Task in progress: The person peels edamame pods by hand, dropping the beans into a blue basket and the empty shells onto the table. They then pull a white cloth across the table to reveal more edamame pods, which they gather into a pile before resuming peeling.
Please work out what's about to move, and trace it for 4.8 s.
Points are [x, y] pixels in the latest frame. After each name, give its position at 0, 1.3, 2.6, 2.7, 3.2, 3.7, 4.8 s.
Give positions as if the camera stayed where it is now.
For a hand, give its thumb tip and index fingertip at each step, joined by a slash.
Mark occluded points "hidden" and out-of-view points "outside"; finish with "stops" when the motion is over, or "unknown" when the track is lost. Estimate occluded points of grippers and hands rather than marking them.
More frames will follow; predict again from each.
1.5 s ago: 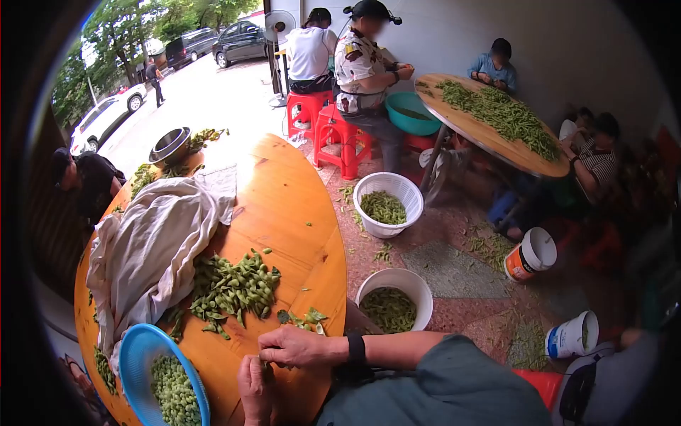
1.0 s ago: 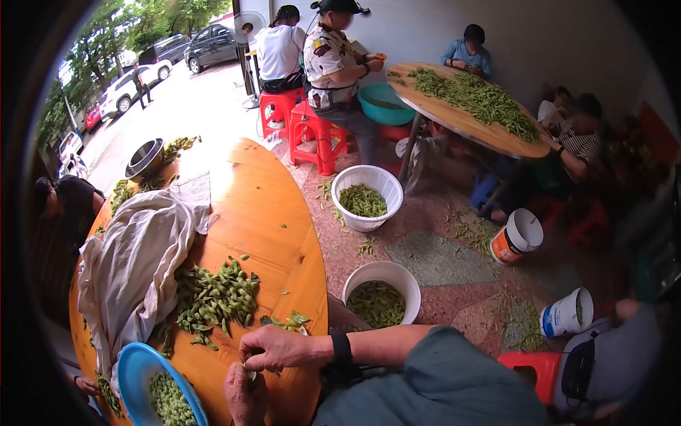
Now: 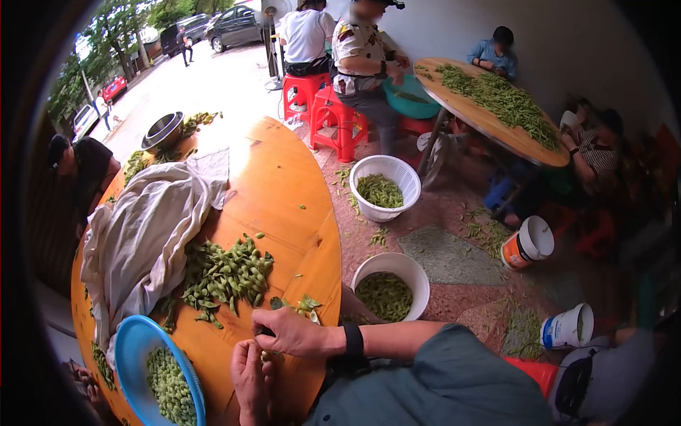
left hand: [257, 346]/[258, 349] [235, 309]/[224, 299] [257, 352]/[261, 349] [260, 353]/[263, 351] [258, 356]/[263, 354] [276, 356]/[262, 353] [260, 340]/[269, 337]
right hand: [257, 336]/[258, 330] [277, 333]/[267, 323] [267, 338]/[264, 336] [268, 340]/[264, 336] [273, 345]/[267, 344] [274, 346]/[272, 345] [267, 338]/[272, 336]

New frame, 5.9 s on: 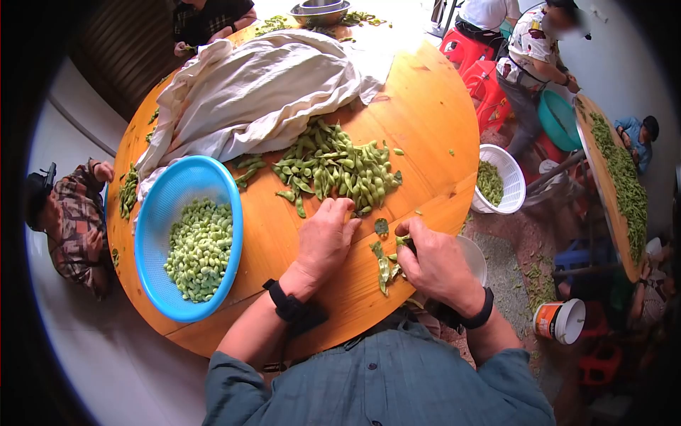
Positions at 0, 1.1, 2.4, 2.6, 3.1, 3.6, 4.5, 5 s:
edamame pod: hidden hidden [346, 231] [345, 240] [352, 263] [351, 265] [339, 256] [344, 262]
left hand: [354, 220]/[349, 209] [346, 215]/[337, 213] [347, 236]/[336, 230] [339, 238]/[342, 240] [350, 268]/[350, 267] [348, 270]/[345, 272] [341, 257]/[344, 262] [352, 272]/[350, 273]
right hand: [405, 249]/[404, 234] [390, 241]/[383, 234] [375, 254]/[369, 244] [379, 253]/[373, 244] [364, 263]/[360, 256] [365, 267]/[361, 258] [366, 262]/[358, 243] [365, 267]/[355, 244]

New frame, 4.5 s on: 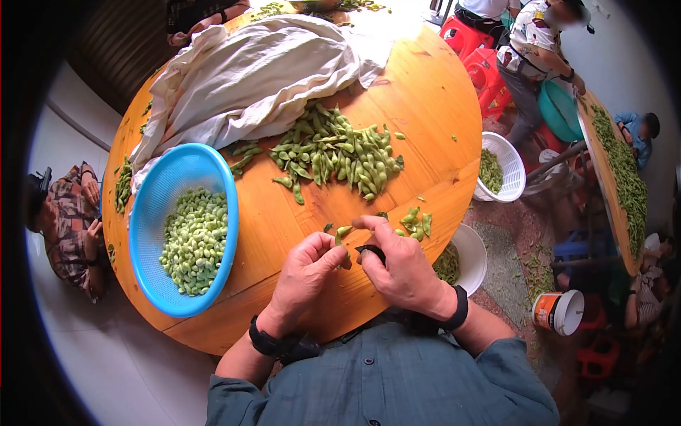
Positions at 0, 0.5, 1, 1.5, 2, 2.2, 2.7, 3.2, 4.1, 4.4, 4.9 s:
edamame pod: [339, 244] [345, 251] [354, 252] [355, 256] [350, 254] [347, 252] [342, 254] [339, 250] [378, 244] hidden hidden
left hand: [342, 246]/[345, 251] [354, 261]/[351, 262] [349, 260]/[346, 254] [355, 264]/[346, 261] [346, 251]/[345, 251] [346, 259]/[340, 249] [338, 248]/[337, 251] [323, 236]/[334, 253] [309, 247]/[316, 250] [188, 239]/[193, 226] [305, 242]/[299, 225]
right hand: [368, 250]/[360, 231] [368, 256]/[357, 232] [371, 255]/[364, 237] [365, 256]/[363, 247] [359, 256]/[359, 255] [358, 248]/[356, 252] [351, 257]/[350, 253] [340, 257]/[349, 246] [365, 251]/[373, 242] [393, 226]/[398, 211] [391, 239]/[383, 228]

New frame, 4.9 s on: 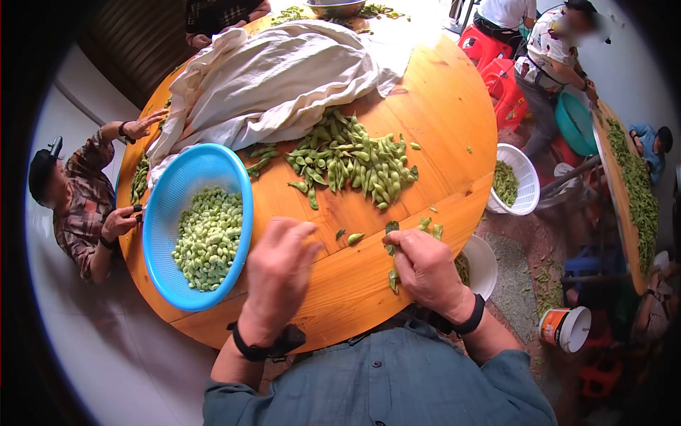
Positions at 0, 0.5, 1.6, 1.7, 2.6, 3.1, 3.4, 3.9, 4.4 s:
edamame pod: [355, 239] [364, 244] [364, 258] [363, 257] [357, 244] [355, 247] [352, 242] hidden hidden
left hand: [316, 247]/[312, 230] [362, 251]/[359, 245] [356, 256]/[355, 253] [355, 254]/[356, 250] [351, 253]/[348, 248] [339, 234]/[348, 247] [338, 233]/[347, 247] [351, 237]/[357, 244] [211, 240]/[202, 230]
right hand: [400, 248]/[393, 237] [378, 255]/[375, 240] [374, 259]/[373, 254] [374, 257]/[373, 255] [360, 249]/[359, 252] [357, 253]/[364, 248] [349, 247]/[357, 238] [360, 246]/[365, 244] [391, 243]/[386, 224]

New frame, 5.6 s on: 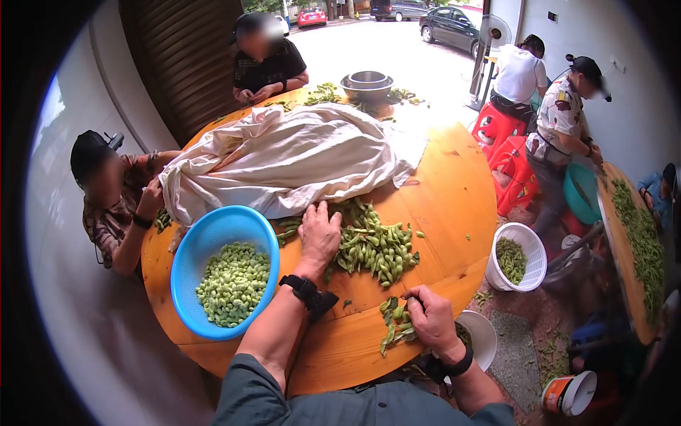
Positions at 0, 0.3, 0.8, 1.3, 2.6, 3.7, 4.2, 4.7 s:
white cloth: [289, 162] [291, 159] [281, 158] [288, 165] [285, 165] [238, 173] [219, 181] [201, 172]
left hand: [339, 215]/[324, 202] [349, 202]/[321, 178] [368, 188]/[362, 161] [396, 168]/[385, 147] [357, 147]/[357, 132] [332, 137]/[322, 128] [304, 159]/[300, 150] [286, 164]/[273, 155]
right hand: [412, 299]/[408, 297] [413, 299]/[408, 297] [413, 298]/[409, 295] [413, 296]/[409, 295] [406, 298]/[404, 295] [400, 299]/[402, 295] stops

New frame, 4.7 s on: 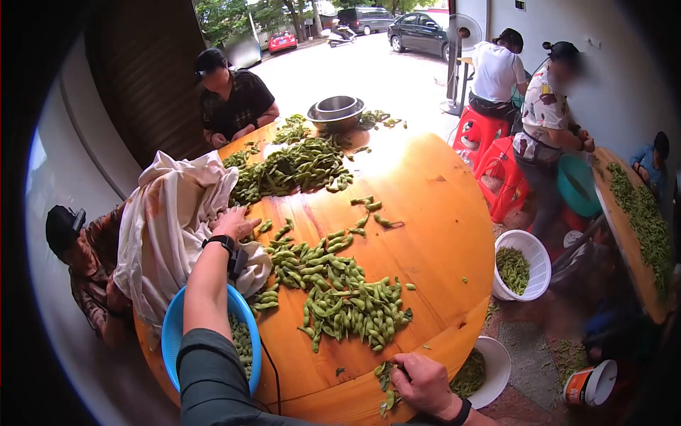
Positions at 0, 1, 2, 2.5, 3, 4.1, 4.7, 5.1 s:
white cloth: [176, 232] [173, 250] [190, 245] [208, 235] stops
pile of edamame pods: [346, 300] [346, 300] [346, 300] [355, 296] [355, 299] [355, 309] [330, 308] [348, 317]
left hand: [257, 219]/[244, 208] [258, 205]/[249, 185] [338, 225]/[329, 190] [335, 271]/[320, 247] [358, 260]/[344, 232] [361, 237]/[352, 218] [420, 326]/[414, 283] [358, 295]/[331, 264]

